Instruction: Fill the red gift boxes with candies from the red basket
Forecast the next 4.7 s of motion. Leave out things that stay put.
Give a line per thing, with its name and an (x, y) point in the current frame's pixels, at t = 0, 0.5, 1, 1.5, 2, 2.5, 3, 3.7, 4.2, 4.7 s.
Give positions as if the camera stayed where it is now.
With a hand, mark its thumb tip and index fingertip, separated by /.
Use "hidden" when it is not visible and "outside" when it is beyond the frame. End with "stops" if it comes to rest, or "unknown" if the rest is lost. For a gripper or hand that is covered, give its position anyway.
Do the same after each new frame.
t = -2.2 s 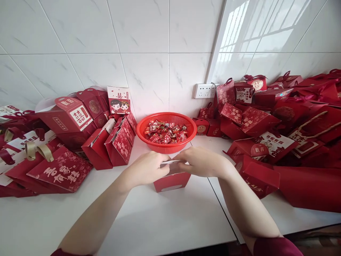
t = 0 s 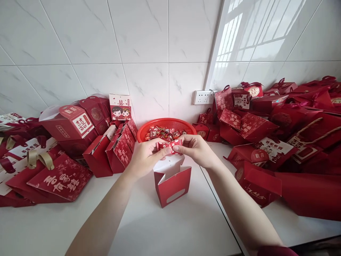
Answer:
red gift box with oval window: (173, 183) (173, 183) (177, 186) (181, 187) (186, 192) (186, 189) (181, 181) stops
red candy with white dots: (169, 146) (181, 145) (180, 161) (175, 189) (175, 189) (175, 189) hidden hidden hidden hidden
pink-red square snack packet: hidden hidden hidden hidden hidden hidden (185, 131) (170, 134) stops
left hand: (173, 150)/(172, 150) (168, 161)/(167, 161) (178, 188)/(175, 175) (180, 210)/(179, 191) (181, 216)/(184, 198) (182, 209)/(184, 194) (172, 155)/(174, 142) (169, 145)/(169, 147) (170, 146)/(170, 149) (170, 148)/(167, 154)
right hand: (174, 149)/(178, 151) (188, 145)/(189, 145) (187, 157)/(182, 156) (192, 143)/(188, 145) (178, 144)/(181, 141) (177, 140)/(180, 138) (187, 131)/(187, 125) (178, 140)/(176, 137) (177, 138)/(181, 146) (175, 142)/(175, 146)

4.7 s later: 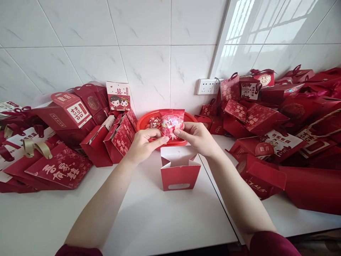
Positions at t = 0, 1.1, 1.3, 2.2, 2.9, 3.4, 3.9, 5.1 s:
pink-red square snack packet: (172, 123) (168, 122) (167, 121) (162, 124) (171, 125) (161, 134) (173, 134) (188, 185)
left hand: (169, 138)/(165, 144) (170, 140)/(173, 133) (169, 139)/(172, 131) (165, 136)/(167, 135) (167, 138)/(164, 143) (160, 134)/(162, 127) (169, 139)/(166, 134) unknown
right hand: (174, 131)/(174, 136) (171, 135)/(170, 137) (171, 135)/(168, 138) (166, 139)/(167, 139) (168, 137)/(170, 139) (161, 146)/(160, 136) (174, 130)/(173, 134) (204, 177)/(198, 176)

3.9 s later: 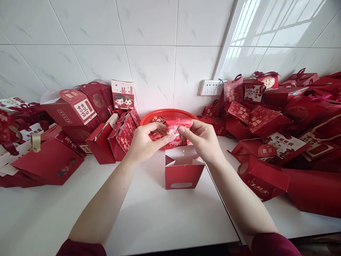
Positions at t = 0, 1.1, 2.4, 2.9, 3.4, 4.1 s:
red gift box with oval window: (183, 171) hidden (156, 158) (165, 160) (165, 161) (166, 163)
pink-red square snack packet: (177, 132) (193, 182) hidden (163, 163) hidden hidden
right hand: (180, 128)/(179, 132) (210, 174)/(204, 173) unknown

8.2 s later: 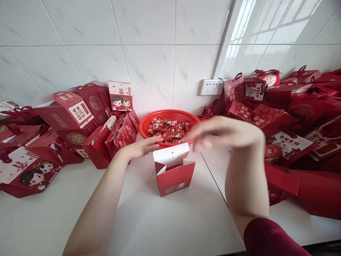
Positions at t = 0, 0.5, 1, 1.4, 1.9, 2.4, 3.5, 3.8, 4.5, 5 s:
red gift box with oval window: (175, 174) (175, 174) (175, 174) (175, 174) (175, 174) (175, 174) (184, 185) (185, 183) (185, 179) (172, 158)
small red and gold candy: hidden hidden hidden hidden hidden hidden (187, 155) (186, 160) (192, 124) hidden
left hand: (161, 144)/(164, 138) (162, 143)/(163, 147) (162, 143)/(163, 148) (162, 143)/(164, 147) (163, 144)/(164, 147) (162, 141)/(163, 143) (180, 182)/(178, 182) (181, 182)/(178, 181) (178, 185)/(179, 176) (168, 148)/(169, 148)
right hand: (204, 148)/(188, 149) (170, 136)/(165, 134) unknown

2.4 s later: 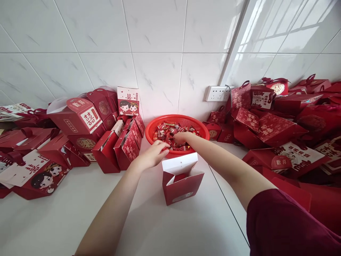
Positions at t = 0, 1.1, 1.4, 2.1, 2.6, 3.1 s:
red gift box with oval window: (182, 181) (194, 196) (195, 194) (195, 189) (181, 167) (180, 168)
small red and gold candy: hidden (194, 162) (193, 167) (202, 134) hidden hidden
left hand: (171, 149)/(171, 150) (193, 195)/(189, 193) (193, 195)/(189, 193) (191, 198)/(190, 188) (178, 158)/(178, 157) (181, 158)/(179, 159)
right hand: (173, 145)/(174, 142) (201, 167)/(192, 167) (193, 169)/(190, 164) (207, 137)/(206, 124) (196, 164)/(188, 159) unknown

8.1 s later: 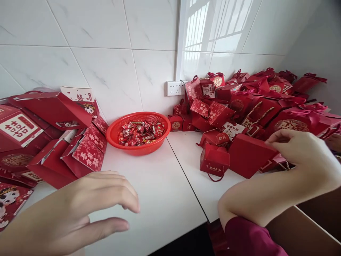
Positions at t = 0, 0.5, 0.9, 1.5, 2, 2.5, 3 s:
red gift box with oval window: (251, 155) (226, 165) (198, 175) (146, 195) (151, 202) (148, 183) (140, 182)
left hand: (119, 219)/(134, 216) (123, 204)/(132, 198) (121, 183)/(130, 181) (134, 175)/(135, 178) (142, 193)/(139, 186) (142, 175)/(125, 188) (135, 167)/(127, 178)

